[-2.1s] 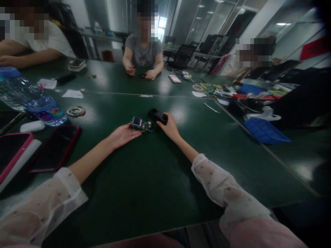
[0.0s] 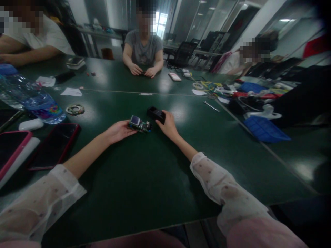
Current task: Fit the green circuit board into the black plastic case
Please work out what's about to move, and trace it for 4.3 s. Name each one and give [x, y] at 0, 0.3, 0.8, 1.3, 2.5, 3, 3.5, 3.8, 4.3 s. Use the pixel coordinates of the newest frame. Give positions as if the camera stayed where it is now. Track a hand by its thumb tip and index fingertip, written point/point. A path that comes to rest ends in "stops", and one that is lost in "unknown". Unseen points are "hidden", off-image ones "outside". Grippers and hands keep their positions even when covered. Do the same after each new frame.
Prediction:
black plastic case: [156, 115] [156, 115] [160, 112] [146, 113] [140, 125] stops
right hand: [158, 121]/[161, 110] [158, 121]/[161, 111] [160, 117]/[165, 110] [149, 121]/[153, 109] [143, 134]/[145, 121] stops

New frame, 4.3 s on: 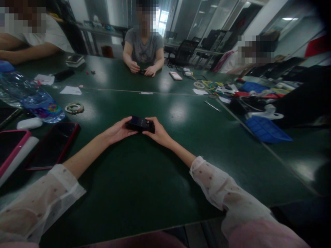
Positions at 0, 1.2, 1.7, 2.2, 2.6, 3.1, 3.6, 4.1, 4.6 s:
black plastic case: [141, 125] [142, 122] [144, 122] [144, 119] [146, 117] [154, 112] [156, 115] stops
right hand: [144, 133]/[146, 120] [145, 131]/[148, 119] [145, 130]/[148, 117] [147, 127]/[150, 115] [149, 125]/[151, 113] [155, 119]/[159, 109] [157, 121]/[161, 111] stops

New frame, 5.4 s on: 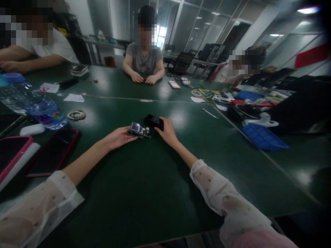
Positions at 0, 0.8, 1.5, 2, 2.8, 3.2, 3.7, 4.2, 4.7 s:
black plastic case: [154, 123] [153, 116] [142, 128] stops
left hand: [132, 129]/[137, 126] [130, 127]/[136, 126] [129, 123]/[135, 124] [132, 126]/[136, 124] [130, 124]/[135, 124] stops
right hand: [156, 127]/[158, 117] [154, 124]/[159, 113] [146, 136]/[146, 124] [144, 139]/[144, 126] stops

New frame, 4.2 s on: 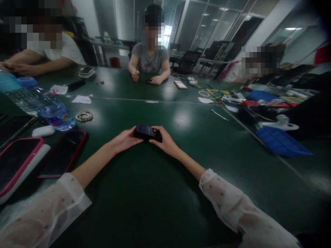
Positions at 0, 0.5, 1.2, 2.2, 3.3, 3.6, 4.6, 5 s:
black plastic case: [148, 134] [148, 133] [148, 133] [148, 132] [151, 130] [151, 129] [161, 122] [161, 124]
right hand: [151, 141]/[152, 128] [151, 141]/[152, 129] [151, 141]/[152, 129] [152, 140]/[153, 128] [153, 138]/[155, 126] [155, 136]/[157, 124] [161, 129]/[165, 119] [162, 130]/[166, 121]

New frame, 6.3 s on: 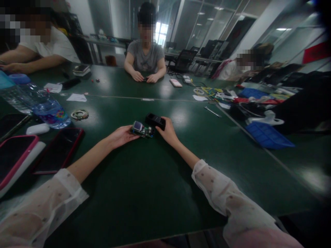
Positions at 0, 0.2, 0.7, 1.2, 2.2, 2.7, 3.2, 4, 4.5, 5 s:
black plastic case: [156, 121] [156, 122] [156, 122] [155, 121] [151, 119] [146, 125] [143, 130] stops
right hand: [158, 127]/[160, 117] [158, 127]/[160, 117] [158, 127]/[160, 117] [157, 128]/[160, 118] [153, 128]/[159, 117] [149, 133]/[153, 120] [146, 138]/[148, 126] [148, 132]/[148, 124] stops

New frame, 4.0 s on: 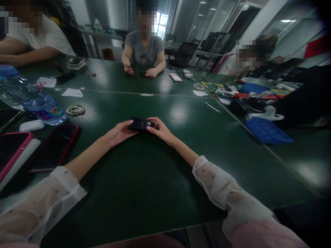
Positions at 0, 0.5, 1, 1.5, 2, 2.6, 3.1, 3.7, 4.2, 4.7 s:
black plastic case: [143, 125] [143, 125] [143, 126] [144, 126] [142, 126] [142, 125] [143, 124] [145, 120] [155, 114] [153, 118]
right hand: [147, 128]/[147, 120] [149, 129]/[147, 121] [149, 129]/[149, 122] [149, 129]/[150, 123] [144, 133]/[145, 120] [144, 132]/[145, 121] [145, 131]/[147, 120] [147, 127]/[150, 116] [156, 120]/[160, 111] [155, 123]/[157, 114]

